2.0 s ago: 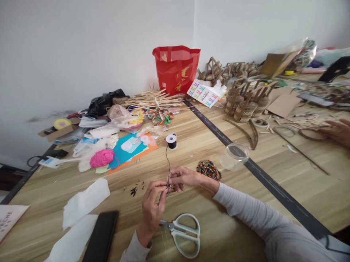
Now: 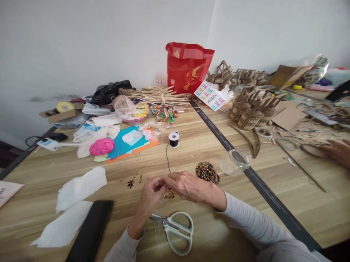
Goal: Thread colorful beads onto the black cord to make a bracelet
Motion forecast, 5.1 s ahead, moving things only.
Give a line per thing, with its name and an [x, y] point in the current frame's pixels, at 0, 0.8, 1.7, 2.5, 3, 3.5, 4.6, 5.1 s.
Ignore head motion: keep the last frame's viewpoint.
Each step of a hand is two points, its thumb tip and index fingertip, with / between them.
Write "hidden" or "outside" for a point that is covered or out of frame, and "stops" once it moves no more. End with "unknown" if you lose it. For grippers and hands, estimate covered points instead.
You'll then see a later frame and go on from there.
colorful beaded bracelet: [169, 194] [162, 190] [166, 193] [164, 193] [163, 191] [163, 191] [168, 191] [168, 191]
left hand: [171, 185]/[169, 186] [168, 186]/[169, 187] [168, 187]/[167, 190] [167, 187]/[166, 188] [164, 187]/[167, 188] [163, 187]/[166, 187] [166, 184]/[167, 188] [168, 185]/[168, 186]

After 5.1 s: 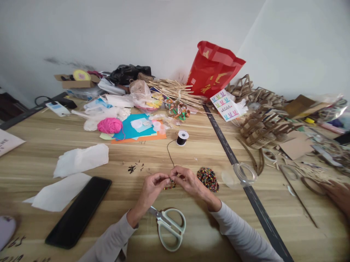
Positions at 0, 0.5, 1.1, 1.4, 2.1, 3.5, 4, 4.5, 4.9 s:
left hand: [171, 180]/[170, 180] [170, 180]/[169, 182] [170, 180]/[169, 183] [170, 181]/[169, 184] [169, 184]/[171, 185] [169, 183]/[171, 185] [168, 182]/[169, 187] [165, 183]/[168, 187] [168, 183]/[170, 186]

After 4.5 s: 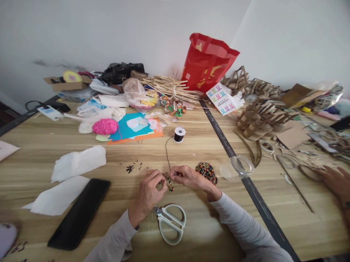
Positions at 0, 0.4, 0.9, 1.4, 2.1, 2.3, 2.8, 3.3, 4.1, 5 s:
colorful beaded bracelet: [169, 183] [168, 183] [164, 180] [160, 187] [165, 190] [163, 191] [167, 187] [165, 184] [172, 195] [169, 198]
black cord: [167, 156] [166, 154] [166, 155] [167, 156] [169, 155] [170, 154] [171, 153] [170, 155] [177, 162] [176, 160]
left hand: [163, 180]/[166, 184] [166, 180]/[168, 183] [164, 180]/[166, 184] [162, 183]/[166, 187] [169, 180]/[168, 182] [170, 182]/[167, 185] [170, 180]/[168, 182] [166, 178]/[164, 183] [168, 191]/[171, 197] [169, 188]/[170, 193]
right hand: [173, 178]/[173, 181] [172, 178]/[170, 178] [167, 182]/[167, 180] [167, 181]/[168, 184] [167, 179]/[167, 179] [167, 179]/[167, 180] [169, 173]/[169, 176] [168, 181]/[168, 183] [176, 192]/[174, 196] [175, 190]/[174, 193]

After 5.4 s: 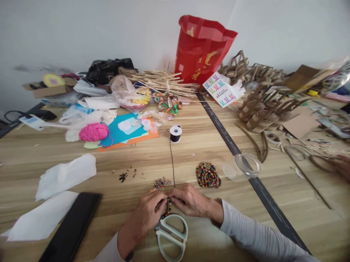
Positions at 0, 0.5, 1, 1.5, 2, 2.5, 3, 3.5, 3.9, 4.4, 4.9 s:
left hand: [164, 199]/[168, 202] [163, 197]/[165, 205] [166, 194]/[168, 198] [166, 198]/[167, 204] [165, 195]/[165, 204] [165, 194]/[165, 201] [169, 201]/[170, 202] [166, 206]/[167, 206] [166, 206]/[167, 207] [169, 206]/[172, 201] [170, 203]/[172, 201]
right hand: [172, 200]/[171, 201] [172, 201]/[173, 204] [172, 199]/[170, 201] [171, 201]/[171, 204] [171, 201]/[176, 207] [172, 198]/[171, 201] [172, 201]/[171, 201] [172, 204]/[176, 209] [174, 204]/[177, 209] [173, 196]/[176, 201] [173, 194]/[175, 196]

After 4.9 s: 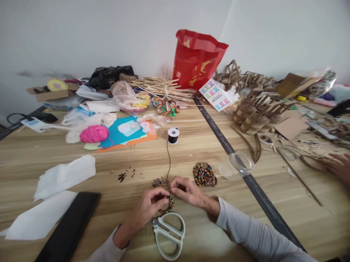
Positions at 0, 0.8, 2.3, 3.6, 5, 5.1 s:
colorful beaded bracelet: [166, 205] [161, 206] [136, 198] [140, 196] stops
white-handled scissors: [165, 231] [165, 231] [184, 199] [169, 209] stops
black cord: [170, 162] [167, 168] [161, 166] stops
left hand: [168, 200]/[170, 199] [163, 200]/[160, 204] [142, 182]/[143, 183] [148, 184]/[147, 183] [146, 183]/[146, 180] [146, 183]/[146, 180]
right hand: [171, 190]/[173, 194] [176, 206]/[172, 195] [196, 217]/[178, 195] [165, 211]/[164, 205] [164, 215]/[163, 207] [165, 216]/[163, 207]

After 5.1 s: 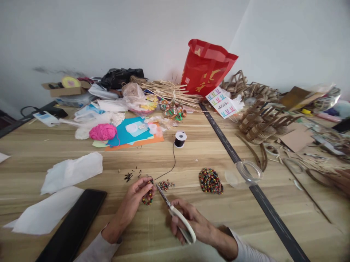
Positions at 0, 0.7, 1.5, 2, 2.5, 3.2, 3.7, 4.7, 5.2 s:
colorful beaded bracelet: [148, 195] [147, 195] [147, 195] [147, 195] [147, 195] [151, 199] [153, 198] [155, 203] [156, 205]
white-handled scissors: [177, 214] [176, 214] [175, 215] [177, 216] [177, 216] [177, 208] [178, 199] stops
left hand: [155, 184]/[153, 182] [155, 184]/[153, 180] [155, 185]/[152, 181] [154, 184]/[152, 181] [155, 184]/[153, 181] [158, 189]/[158, 186] [159, 190]/[158, 187] [164, 194]/[162, 191] [164, 196]/[164, 193]
right hand: [174, 220]/[170, 211] [173, 220]/[170, 212] [173, 221]/[170, 211] [173, 220]/[170, 213] [174, 223]/[171, 213] [176, 226]/[175, 197] [178, 211]/[174, 191] [178, 209]/[173, 190] [177, 211]/[172, 193]

